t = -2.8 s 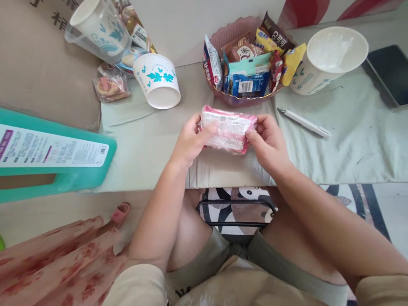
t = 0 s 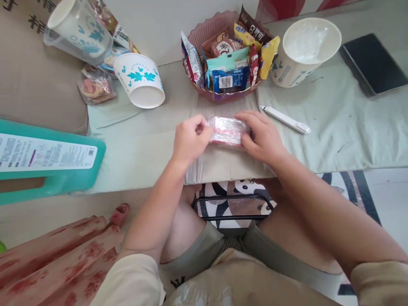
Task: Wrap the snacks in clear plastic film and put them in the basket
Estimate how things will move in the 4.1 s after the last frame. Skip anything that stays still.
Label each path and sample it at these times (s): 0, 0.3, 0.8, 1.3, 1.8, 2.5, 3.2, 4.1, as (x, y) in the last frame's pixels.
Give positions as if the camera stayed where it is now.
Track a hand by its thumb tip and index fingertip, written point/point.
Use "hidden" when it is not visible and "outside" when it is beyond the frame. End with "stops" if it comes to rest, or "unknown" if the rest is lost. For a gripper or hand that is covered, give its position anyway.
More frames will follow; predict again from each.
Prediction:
pink wafer snack packs: (228, 132) (228, 136) (226, 134) (226, 134) (226, 134) (226, 134) (216, 141) (243, 52)
clear plastic film: (226, 132) (219, 133) (229, 133) (227, 136) (228, 134) (225, 151) (215, 149) (234, 143)
left hand: (208, 130)/(202, 136) (193, 129)/(183, 133) (181, 134)/(179, 137) (205, 137)/(209, 133) (202, 137)/(203, 129) (204, 168)/(204, 171) (191, 130)/(186, 113) (200, 126)/(207, 115)
right hand: (243, 135)/(229, 121) (245, 132)/(235, 133) (285, 123)/(276, 126) (260, 139)/(254, 137) (275, 146)/(255, 139) (254, 160)/(255, 168) (214, 155)/(211, 126) (236, 86)/(230, 21)

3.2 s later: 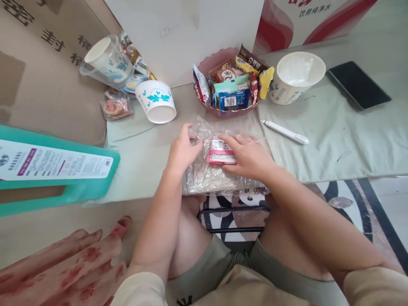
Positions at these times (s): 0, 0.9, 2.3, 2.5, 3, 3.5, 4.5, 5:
pink wafer snack packs: (224, 151) (247, 79) (229, 67) stops
clear plastic film: (222, 158) (239, 153) (242, 160) (240, 154) (242, 153) (242, 153) (248, 153) (249, 144)
left hand: (200, 142)/(196, 126) (208, 138)/(214, 128) (209, 146)/(221, 135) (204, 143)/(207, 127) (206, 141)/(208, 125) (203, 142)/(207, 127) (236, 195)/(247, 178) (212, 156)/(211, 156)
right hand: (222, 164)/(218, 138) (241, 104)/(236, 57) (264, 151)/(256, 143) (282, 172)/(276, 157) (303, 188)/(307, 193) (249, 196)/(249, 187) (292, 172)/(291, 174) (282, 174)/(283, 168)

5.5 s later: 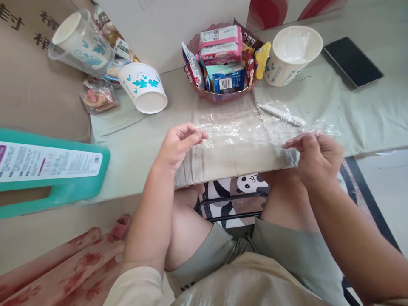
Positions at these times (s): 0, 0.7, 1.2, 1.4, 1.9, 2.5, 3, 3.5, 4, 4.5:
clear plastic film: (252, 131) (245, 143) (244, 143) (242, 142) (249, 145) (240, 146) (238, 137) (234, 139) (235, 150) (246, 131)
left hand: (208, 135)/(199, 137) (207, 140)/(204, 141) (212, 128)/(212, 128) (211, 129)/(210, 127) (212, 138)/(210, 137) (203, 135)/(202, 132) (196, 132)/(195, 117) (202, 130)/(189, 101) (179, 132)/(178, 93) (231, 135)/(230, 131)
right hand: (301, 135)/(286, 144) (288, 137)/(286, 142) (284, 140)/(285, 142) (282, 142)/(285, 140) (258, 136)/(248, 110) (254, 137)/(257, 137) (278, 121)/(273, 114) (257, 156)/(255, 152) (223, 154)/(229, 148) (250, 139)/(258, 134)

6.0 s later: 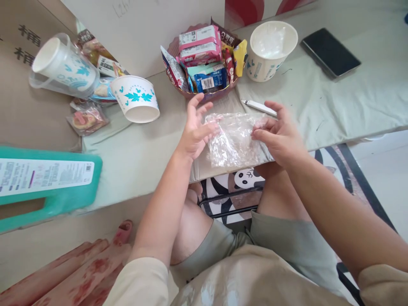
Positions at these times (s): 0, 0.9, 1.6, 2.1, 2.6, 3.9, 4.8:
clear plastic film: (235, 140) (237, 136) (231, 136) (215, 126) (216, 118) hidden hidden
left hand: (223, 125)/(212, 99) (227, 133)/(228, 125) (220, 135)/(229, 116) (216, 130)/(214, 118) (220, 118)/(211, 114) (297, 24)/(297, 23) (110, 114)/(111, 116)
right hand: (251, 134)/(260, 106) (250, 134)/(255, 131) (241, 137)/(241, 127) (220, 126)/(214, 129) (216, 114)/(220, 116) (303, 50)/(296, 71) (184, 119)/(189, 129)

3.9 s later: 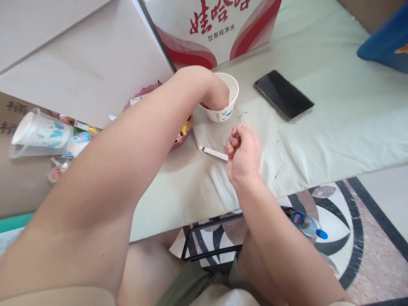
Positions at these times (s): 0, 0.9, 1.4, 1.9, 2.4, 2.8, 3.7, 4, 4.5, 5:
white utility knife: (218, 155) (218, 155) (218, 155) (218, 155) (218, 155) (218, 155) (167, 189) (171, 189) (195, 179) (219, 164)
salmon-pink candy packets: (58, 171) (58, 171) (58, 171) (106, 176) (166, 182) (164, 179) (168, 178) (170, 178) (156, 175) (176, 180)
clear plastic film: (58, 170) (58, 170) (58, 170) (106, 174) (166, 180) (165, 177) (169, 177) (171, 176) (158, 171) (176, 180)
left hand: (229, 94)/(225, 98) (69, 186)/(74, 184) (56, 186)/(76, 177) unknown
right hand: (235, 122)/(236, 137) (135, 186)/(143, 193) (146, 188)/(152, 195) (136, 194)/(141, 192) (149, 197)/(168, 174) (191, 170)/(194, 160) (169, 192)/(177, 188) (171, 191)/(181, 184) (194, 182)/(199, 181) (210, 170)/(208, 160)

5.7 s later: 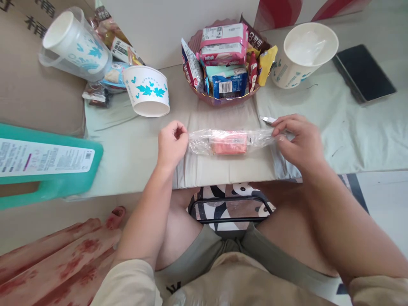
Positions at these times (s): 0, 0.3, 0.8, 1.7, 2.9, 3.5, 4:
salmon-pink candy packets: (229, 143) (229, 143) (229, 143) (229, 143) hidden (227, 153) hidden
clear plastic film: (229, 141) (230, 143) (225, 135) (230, 151) (237, 157) (225, 155) (236, 157)
left hand: (184, 137)/(185, 136) (200, 140)/(203, 135) (187, 117)/(186, 114) (201, 158)/(202, 158) (237, 166)/(236, 166) (204, 129)/(213, 131) (209, 141)/(214, 129)
right hand: (279, 136)/(272, 137) (255, 142)/(252, 134) (264, 124)/(253, 120) (261, 152)/(253, 153) (237, 155)/(231, 146) (233, 160)/(231, 153) unknown

